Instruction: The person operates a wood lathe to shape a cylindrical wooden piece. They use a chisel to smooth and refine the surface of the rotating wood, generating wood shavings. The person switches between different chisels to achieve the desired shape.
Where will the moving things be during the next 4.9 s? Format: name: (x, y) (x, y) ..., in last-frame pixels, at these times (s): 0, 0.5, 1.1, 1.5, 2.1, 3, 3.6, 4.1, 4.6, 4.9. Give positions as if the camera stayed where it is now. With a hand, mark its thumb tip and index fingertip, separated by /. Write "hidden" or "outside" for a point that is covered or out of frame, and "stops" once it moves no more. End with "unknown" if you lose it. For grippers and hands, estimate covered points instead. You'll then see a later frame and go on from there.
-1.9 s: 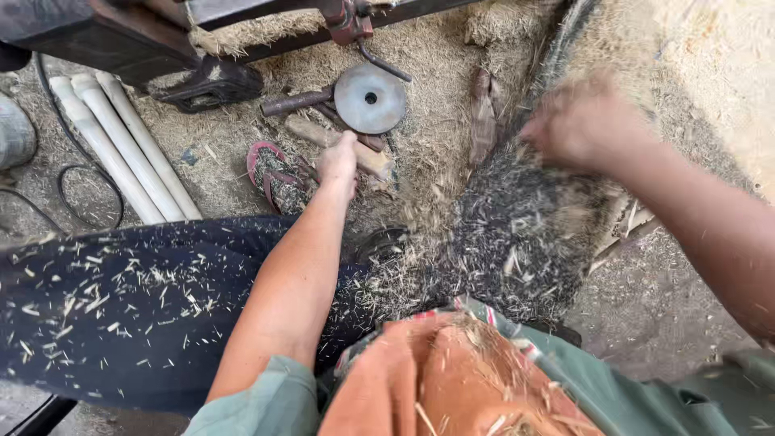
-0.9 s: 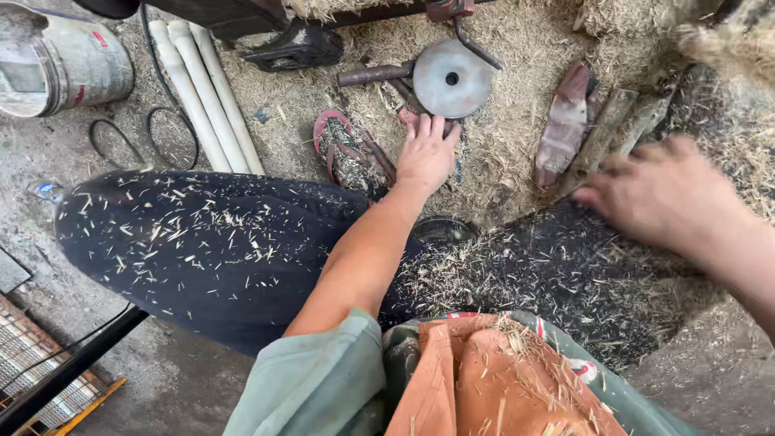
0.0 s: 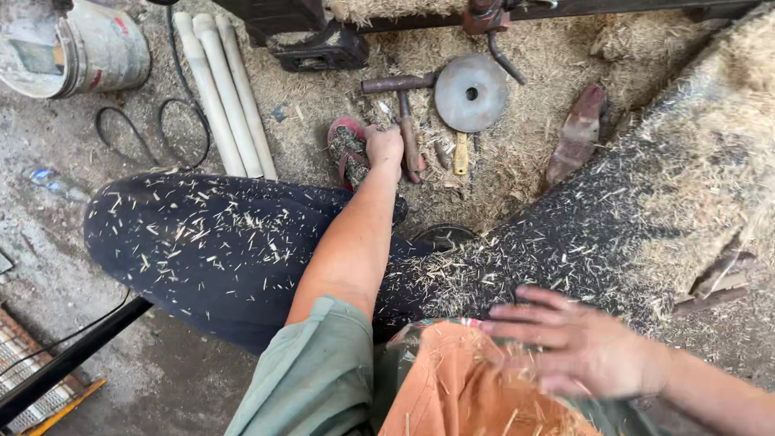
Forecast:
round grey sharpening disc: (471, 93) (471, 93) (471, 60) (487, 61) stops
flat chisel with red handle: hidden hidden hidden hidden (453, 123) (476, 131) (611, 21) (617, 29) (685, 61) (699, 61)
slim dark reddish chisel: (387, 119) (411, 142) (398, 128) stops
left hand: (394, 126)/(381, 128) (399, 119)/(387, 115) (466, 105)/(469, 67) (470, 150)/(442, 124) (446, 145)/(419, 129) (487, 131)/(485, 115) outside outside (555, 97)/(549, 101) (449, 94)/(413, 82)
right hand: (534, 372)/(494, 346) (491, 262)/(488, 233) (512, 183)/(522, 163) (469, 154)/(478, 140) (479, 140)/(488, 133) (483, 136)/(490, 134) (637, 31)/(590, 67) (620, 35)/(583, 79) (714, 12)/(667, 42) (738, 18)/(700, 20)

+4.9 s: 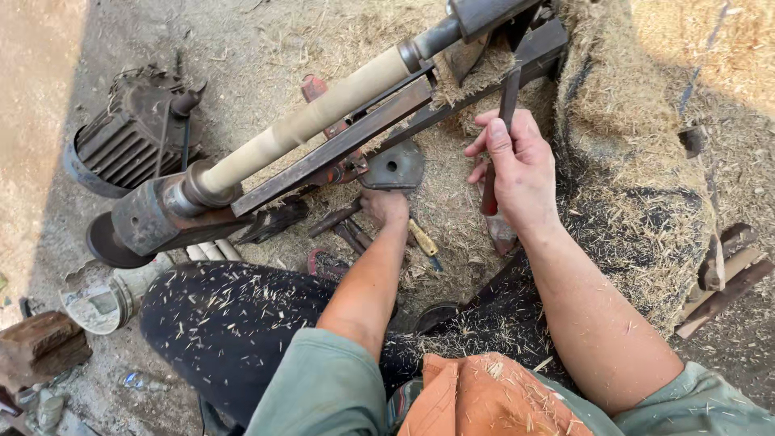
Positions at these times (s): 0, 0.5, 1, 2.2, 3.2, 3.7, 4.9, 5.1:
round grey sharpening disc: (392, 166) (402, 167) (351, 241) (298, 229) (310, 230) stops
flat chisel with red handle: (499, 143) (478, 144) (408, 201) (403, 211) (408, 189) (410, 181) (396, 234) (396, 234)
left hand: (395, 181)/(363, 184) (396, 169)/(378, 163) (349, 225)/(347, 205) (331, 198)/(339, 180) (323, 206)/(322, 180) stops
right hand: (497, 115)/(483, 117) (472, 125)/(470, 133) (395, 207)/(403, 188) (390, 221)/(401, 210) (383, 208)/(400, 207) (388, 202)/(405, 204) (385, 226)/(400, 222) (383, 218)/(400, 216)

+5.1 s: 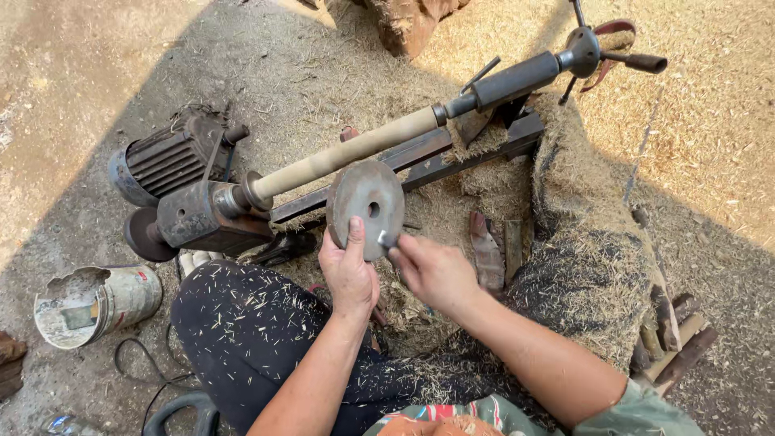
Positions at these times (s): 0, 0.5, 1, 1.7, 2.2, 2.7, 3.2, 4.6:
round grey sharpening disc: (368, 210) (366, 203) (369, 205) (376, 210) (373, 208) (414, 241) (436, 256) (412, 225)
flat chisel with red handle: (407, 253) (407, 235) (410, 241) (446, 234) (424, 260) (473, 190) (473, 216) (458, 184)
left hand: (355, 217)/(356, 203) (353, 218)/(352, 202) (355, 216)/(355, 202) (359, 222)/(357, 204) (361, 218)/(360, 201) (404, 240)/(402, 226) (440, 249)/(436, 236) (437, 152)/(458, 164)
right hand: (399, 238)/(412, 240) (400, 227)/(413, 229) (404, 231)/(414, 232) (451, 197)/(434, 208) (401, 243)/(415, 245) (456, 180)/(464, 185) (468, 184)/(455, 184) (449, 157)/(445, 170)

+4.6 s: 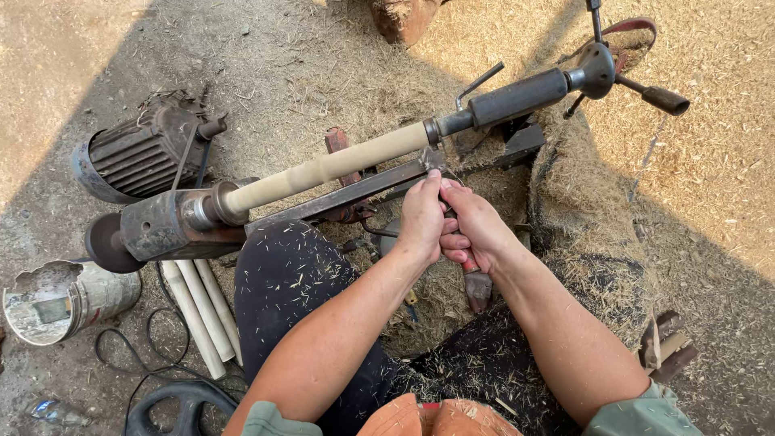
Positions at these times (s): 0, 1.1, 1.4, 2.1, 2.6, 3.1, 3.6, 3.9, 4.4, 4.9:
flat chisel with red handle: (451, 211) (446, 211) (448, 232) (405, 227) (419, 225) (414, 223) (428, 228) (429, 219) (422, 221) (459, 233)
long metal tool rest: (345, 196) (345, 196) (345, 196) (361, 190) (370, 192) (365, 192) (372, 193) (368, 193) (371, 189) (358, 191)
bent metal locking lever: (378, 231) (378, 231) (378, 231) (384, 226) (391, 231) (389, 230) (395, 230) (391, 230) (391, 229) (382, 230)
left hand: (431, 171)/(452, 185) (431, 170)/(454, 185) (421, 233)/(419, 248) (367, 202)/(361, 206) (376, 206)/(363, 226) (372, 208)/(356, 231) (377, 210)/(360, 235) (376, 212)/(361, 237) (372, 199)/(359, 216) (434, 213)/(445, 227)
right hand: (443, 183)/(438, 197) (441, 182)/(437, 198) (436, 235)/(450, 248) (392, 229)/(398, 230) (409, 228)/(418, 231) (409, 227)/(422, 234) (420, 214)/(428, 228) (424, 211)/(423, 228) (411, 212)/(408, 232) (453, 206)/(449, 225)

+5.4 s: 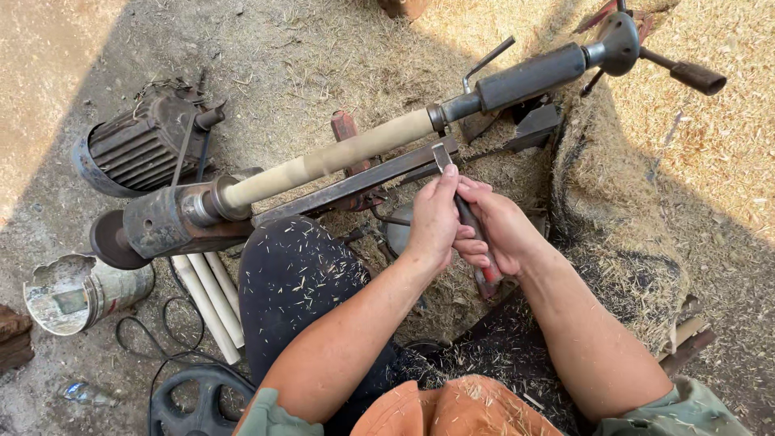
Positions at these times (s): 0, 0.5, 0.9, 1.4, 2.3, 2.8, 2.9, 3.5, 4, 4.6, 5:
flat chisel with red handle: (464, 212) (455, 203) (451, 203) (458, 204) (450, 209) (449, 207) (448, 205) (449, 205) (446, 204) (447, 201) (452, 202)
left hand: (446, 170)/(470, 189) (435, 159)/(462, 177) (433, 158)/(462, 178) (439, 167)/(470, 177) (432, 162)/(455, 179) (431, 165)/(454, 182) (430, 165)/(454, 181) (429, 160)/(452, 177) (428, 163)/(450, 175) (430, 159)/(453, 176) (433, 159)/(457, 175)
right hand: (463, 186)/(447, 193) (446, 174)/(447, 192) (443, 176)/(427, 181) (456, 183)/(448, 206) (448, 179)/(431, 175) (444, 180)/(430, 194) (444, 176)/(432, 191) (442, 174)/(425, 183) (441, 181)/(434, 204) (444, 174)/(435, 200) (448, 174)/(438, 196)

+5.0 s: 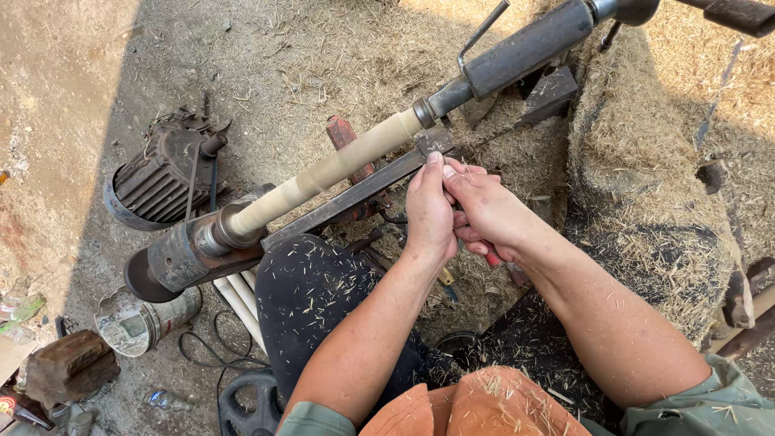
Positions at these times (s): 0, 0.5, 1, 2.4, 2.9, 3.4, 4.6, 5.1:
flat chisel with red handle: (457, 200) (458, 199) (459, 199) (455, 199) (461, 201) (460, 195) (447, 188) (424, 201)
left hand: (431, 156)/(459, 169) (434, 153)/(462, 166) (433, 151)/(461, 164) (430, 149)/(456, 165) (439, 153)/(468, 166) (435, 151)/(464, 167) (427, 145)/(455, 159) (406, 159)/(432, 172)
right hand: (446, 171)/(440, 196) (449, 167)/(445, 195) (448, 165)/(444, 191) (445, 167)/(435, 192) (448, 176)/(432, 183) (448, 175)/(431, 165) (437, 164)/(430, 183) (411, 181)/(402, 192)

